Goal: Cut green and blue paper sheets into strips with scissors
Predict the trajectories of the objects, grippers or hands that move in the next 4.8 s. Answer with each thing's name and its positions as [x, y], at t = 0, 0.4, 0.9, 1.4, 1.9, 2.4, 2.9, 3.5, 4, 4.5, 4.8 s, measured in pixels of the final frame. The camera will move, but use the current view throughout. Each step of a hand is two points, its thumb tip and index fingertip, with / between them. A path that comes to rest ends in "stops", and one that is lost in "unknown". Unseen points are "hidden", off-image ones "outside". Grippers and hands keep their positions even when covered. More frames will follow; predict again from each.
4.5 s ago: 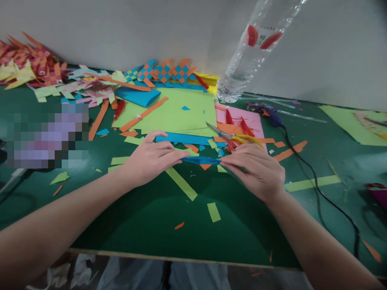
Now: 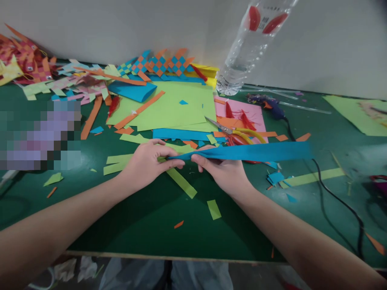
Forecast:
blue paper strip: [239, 152] [240, 155] [243, 157] [237, 145] [234, 142] [235, 139] [226, 134] [207, 136] [201, 129] [238, 149] [201, 137]
left hand: [190, 159]/[181, 167] [189, 162]/[175, 165] [190, 161]/[180, 166] [192, 161]/[181, 169] [189, 161]/[178, 170] [188, 160]/[178, 169] [184, 157]/[175, 167] [176, 153]/[167, 161] [168, 142]/[162, 150] [187, 165]/[181, 174] [172, 152]/[165, 161]
right hand: [189, 154]/[197, 165] [188, 156]/[195, 167] [189, 157]/[192, 161] [188, 160]/[196, 162] [190, 153]/[195, 163] [198, 146]/[202, 160] [211, 135]/[212, 143] [239, 117]/[241, 129] [242, 115]/[243, 122] [192, 154]/[196, 159] [226, 121]/[230, 130]

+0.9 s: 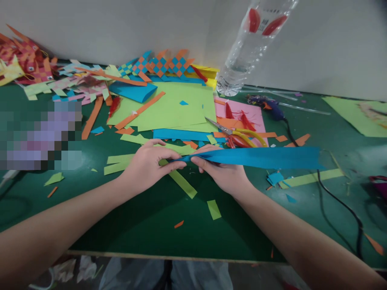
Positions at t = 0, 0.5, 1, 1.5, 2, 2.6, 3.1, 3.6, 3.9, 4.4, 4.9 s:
blue paper strip: [243, 157] [237, 145] [234, 143] [235, 140] [226, 135] [207, 136] [201, 130] [238, 149] [202, 137] [194, 127] [172, 137]
left hand: [190, 162]/[180, 166] [192, 161]/[182, 169] [189, 161]/[179, 170] [188, 161]/[178, 169] [184, 157]/[176, 167] [176, 153]/[168, 161] [169, 142]/[163, 150] [188, 166]/[182, 174] [172, 152]/[165, 161] [157, 125]/[161, 118] [141, 116]/[132, 120]
right hand: [190, 157]/[193, 162] [188, 160]/[197, 162] [191, 154]/[195, 163] [198, 146]/[202, 161] [211, 135]/[212, 144] [239, 118]/[241, 130] [242, 115]/[243, 123] [192, 154]/[197, 159] [226, 122]/[230, 131] [230, 119]/[232, 127] [214, 132]/[220, 135]

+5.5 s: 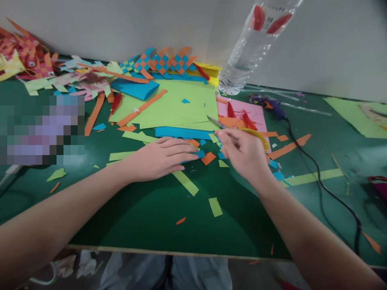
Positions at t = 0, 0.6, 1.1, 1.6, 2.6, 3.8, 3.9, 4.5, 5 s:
blue paper strip: [198, 155] [197, 155] [192, 156] [187, 160] [188, 159] [183, 158] [183, 158] [185, 159] [183, 163]
scissors with red and yellow handles: [223, 126] [232, 131] [232, 132] [230, 141] [226, 162] [235, 153] [233, 155] [222, 162] [220, 163]
left hand: [185, 167]/[198, 160] [183, 167]/[193, 161] [184, 166]/[194, 161] [185, 166]/[195, 153] [184, 162]/[192, 155] [178, 150]/[191, 146] [180, 149]/[191, 144] [186, 156]/[194, 150] [182, 159]/[194, 159]
right hand: [218, 133]/[215, 140] [242, 142]/[244, 138] [239, 143]/[240, 135] unknown

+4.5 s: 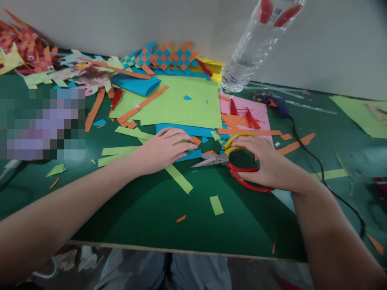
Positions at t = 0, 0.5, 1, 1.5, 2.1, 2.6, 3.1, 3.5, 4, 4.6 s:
scissors with red and yellow handles: [224, 160] [222, 161] [220, 161] [219, 162] [222, 161] [221, 160] [223, 162] [219, 162] stops
left hand: [187, 154]/[196, 148] [184, 156]/[195, 157] [182, 155]/[196, 157] [180, 154]/[195, 157] [175, 159]/[188, 156] [184, 158]/[196, 155] [183, 157]/[196, 156] [180, 155]/[196, 156] [182, 155]/[198, 156] [183, 155]/[199, 155]
right hand: [234, 170]/[228, 149] [234, 170]/[225, 150] [232, 170]/[225, 151] [230, 171]/[223, 152] [233, 172]/[226, 152] [232, 172]/[226, 152] [234, 171]/[226, 154] [231, 172]/[224, 154] stops

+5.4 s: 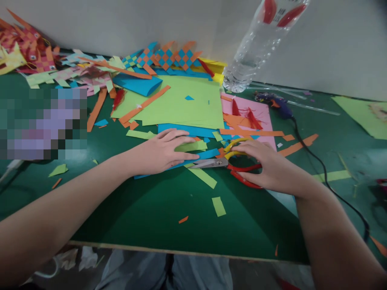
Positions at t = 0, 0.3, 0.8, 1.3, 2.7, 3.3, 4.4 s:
scissors with red and yellow handles: [223, 162] [224, 161] [221, 161] [218, 165] [217, 163] [215, 164] [207, 166]
right hand: [234, 172]/[228, 155] [236, 171]/[229, 153] [233, 171]/[225, 153] [229, 173]/[222, 158] [229, 172]/[224, 155] [228, 172]/[221, 156] [222, 175]/[216, 160]

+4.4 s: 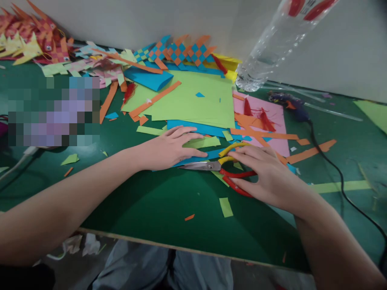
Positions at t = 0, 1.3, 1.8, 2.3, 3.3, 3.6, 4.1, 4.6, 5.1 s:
blue paper strip: [195, 160] [193, 160] [192, 160] [193, 160] [196, 150] stops
scissors with red and yellow handles: [215, 166] [207, 166] [207, 167] [206, 170] [221, 169] [221, 169] [227, 167] [228, 168] [222, 166]
left hand: [185, 153]/[204, 156] [185, 153]/[203, 156] [185, 153]/[203, 156] [189, 155]/[203, 156] [188, 147]/[199, 144] [187, 147]/[200, 142] stops
right hand: [230, 176]/[225, 160] [222, 175]/[216, 160] [221, 175]/[216, 159] [221, 175]/[216, 160] [233, 181]/[232, 166] [232, 181]/[232, 166] [238, 179]/[238, 165] [238, 179]/[239, 164] [233, 177]/[233, 163]

